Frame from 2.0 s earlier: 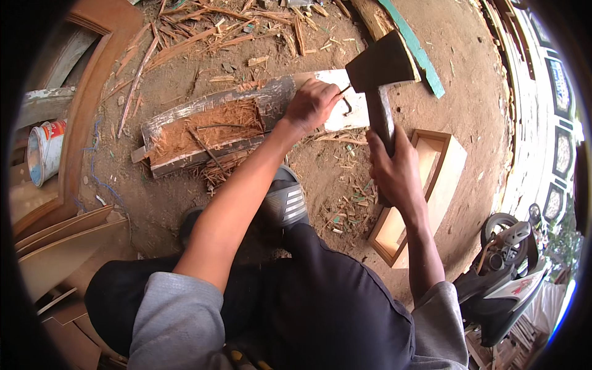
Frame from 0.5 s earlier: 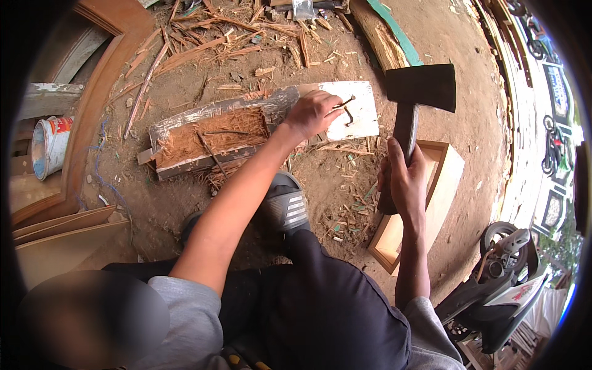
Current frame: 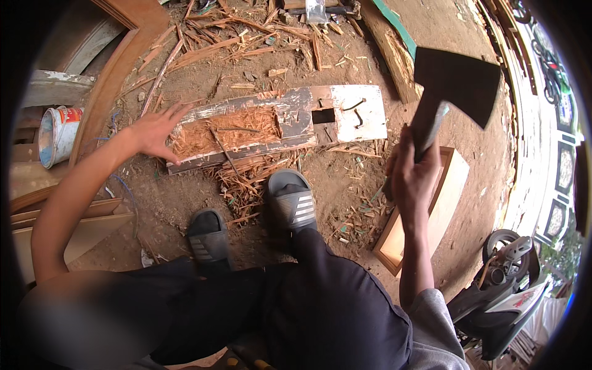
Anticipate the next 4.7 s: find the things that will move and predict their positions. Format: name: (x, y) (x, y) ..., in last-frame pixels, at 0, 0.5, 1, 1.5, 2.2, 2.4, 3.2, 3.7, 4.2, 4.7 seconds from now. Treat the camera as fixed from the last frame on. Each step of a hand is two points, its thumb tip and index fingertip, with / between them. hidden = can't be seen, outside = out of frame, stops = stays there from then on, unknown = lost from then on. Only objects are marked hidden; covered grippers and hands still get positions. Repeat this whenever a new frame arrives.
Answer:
hatchet with dark steel head: (435, 106) (420, 128) (412, 127) (405, 130) (470, 126) (399, 130) (457, 119) (446, 135) (415, 140) (399, 132)
right hand: (400, 133)/(400, 139) (408, 150)/(403, 162) (402, 144)/(397, 155) (393, 150)/(388, 159) (442, 134)/(433, 142) (382, 150)/(382, 157) (444, 133)/(432, 145) (432, 150)/(425, 162) (402, 156)/(397, 164) (379, 152)/(378, 162)

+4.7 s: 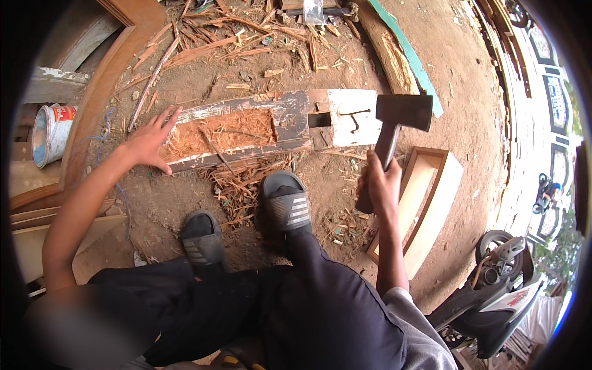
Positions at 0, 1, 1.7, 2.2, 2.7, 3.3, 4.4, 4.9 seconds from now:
hatchet with dark steel head: (391, 132) (501, 158) (490, 149) (451, 123) (424, 115) (450, 93) (419, 133) (389, 127)
right hand: (371, 152)/(370, 162) (486, 152)/(467, 149) (456, 146)/(443, 152) (429, 136)/(421, 148) (404, 133)/(400, 142) (431, 113)/(420, 123) (400, 148)/(401, 158) (361, 154)/(362, 161)

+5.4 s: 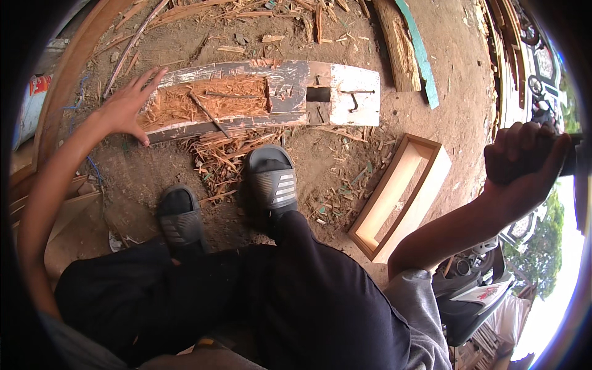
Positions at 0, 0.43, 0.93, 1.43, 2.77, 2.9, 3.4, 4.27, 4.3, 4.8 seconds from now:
hatchet with dark steel head: (566, 154) (343, 105) (498, 134) (532, 127) (448, 91) (540, 121) (421, 111) (381, 85) (395, 80) (378, 111)
right hand: (546, 127)/(523, 124) (336, 152)/(343, 164) (435, 121)/(431, 134) (504, 142)/(483, 140) (416, 125)/(415, 136) (500, 124)/(492, 138) (400, 132)/(396, 138) (367, 122)/(366, 136) (375, 120)/(373, 134) (355, 142)/(358, 154)

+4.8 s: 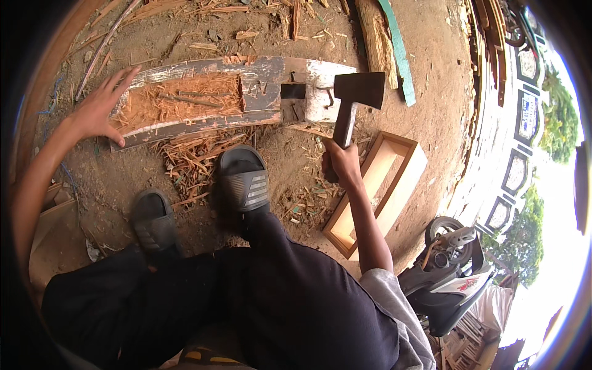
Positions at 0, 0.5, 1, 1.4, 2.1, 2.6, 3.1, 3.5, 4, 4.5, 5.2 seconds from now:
hatchet with dark steel head: (350, 108) (487, 107) (427, 87) (348, 104) (405, 112) (435, 95) (341, 105) (343, 128) stops
long rusty nail: (200, 94) (200, 94) (200, 94) (200, 94) (200, 94) (200, 94) (200, 94) (200, 94) (200, 94) (201, 94) (281, 65)
left hand: (112, 149)/(137, 65) (108, 157)/(129, 72) (106, 153)/(127, 70) (110, 153)/(134, 69) (113, 150)/(134, 68) (113, 150)/(132, 69) (116, 152)/(132, 70) (135, 125)/(145, 64) (175, 106)/(184, 96) (167, 109)/(179, 101) (267, 71)/(262, 67)
right hand: (327, 140)/(329, 152) (423, 105)/(413, 118) (402, 114)/(397, 123) (333, 139)/(333, 148) (362, 130)/(361, 141) (403, 110)/(397, 121) (321, 136)/(323, 149) (318, 137)/(313, 150) (320, 138)/(309, 146) (319, 141)/(307, 151) (329, 143)/(316, 151)

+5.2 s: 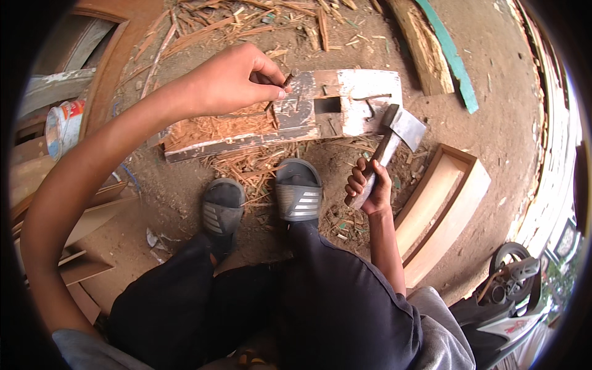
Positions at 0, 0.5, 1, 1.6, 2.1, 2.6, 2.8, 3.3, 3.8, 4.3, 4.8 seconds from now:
hatchet with dark steel head: (390, 144) (395, 148) (390, 150) (391, 150) (410, 122) (391, 82) (430, 75) (409, 71) (368, 83) (372, 90) (468, 66)
long rusty nail: (282, 90) (335, 66) (333, 67) (332, 70) (333, 74) (331, 69) (329, 72) (329, 72) (326, 77) (327, 79) (321, 74)
left hand: (280, 95)/(281, 89) (334, 64)/(331, 62) (334, 64)/(329, 63) (332, 67)/(325, 67) (335, 72)/(329, 70) (332, 72)/(327, 75) (333, 73)/(331, 74) (334, 75)/(332, 72) (334, 82)/(331, 81) (335, 84)/(334, 81) (249, 133)/(261, 60)
right hand: (378, 160)/(364, 168) (390, 164)/(378, 165) (383, 160)/(369, 162) (382, 159)/(369, 161) (388, 143)/(386, 152) (369, 120)/(376, 130) (390, 110)/(391, 120) (378, 102)/(379, 115) (353, 131)/(371, 132) (354, 137)/(369, 138) (443, 95)/(432, 113)

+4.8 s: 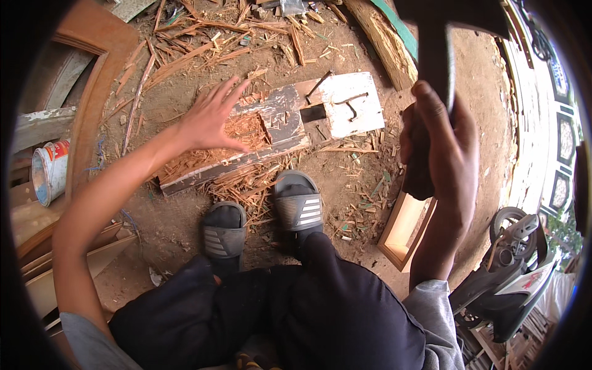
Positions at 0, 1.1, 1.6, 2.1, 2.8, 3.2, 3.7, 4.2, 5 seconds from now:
hatchet with dark steel head: (437, 57) (362, 80) (393, 69) hidden hidden (404, 71) (343, 101) hidden (502, 86)
left hand: (244, 153)/(247, 81) (199, 188)/(195, 119) unknown
right hand: (422, 83)/(414, 100) (358, 127)/(363, 134) (361, 116)/(371, 111) unknown

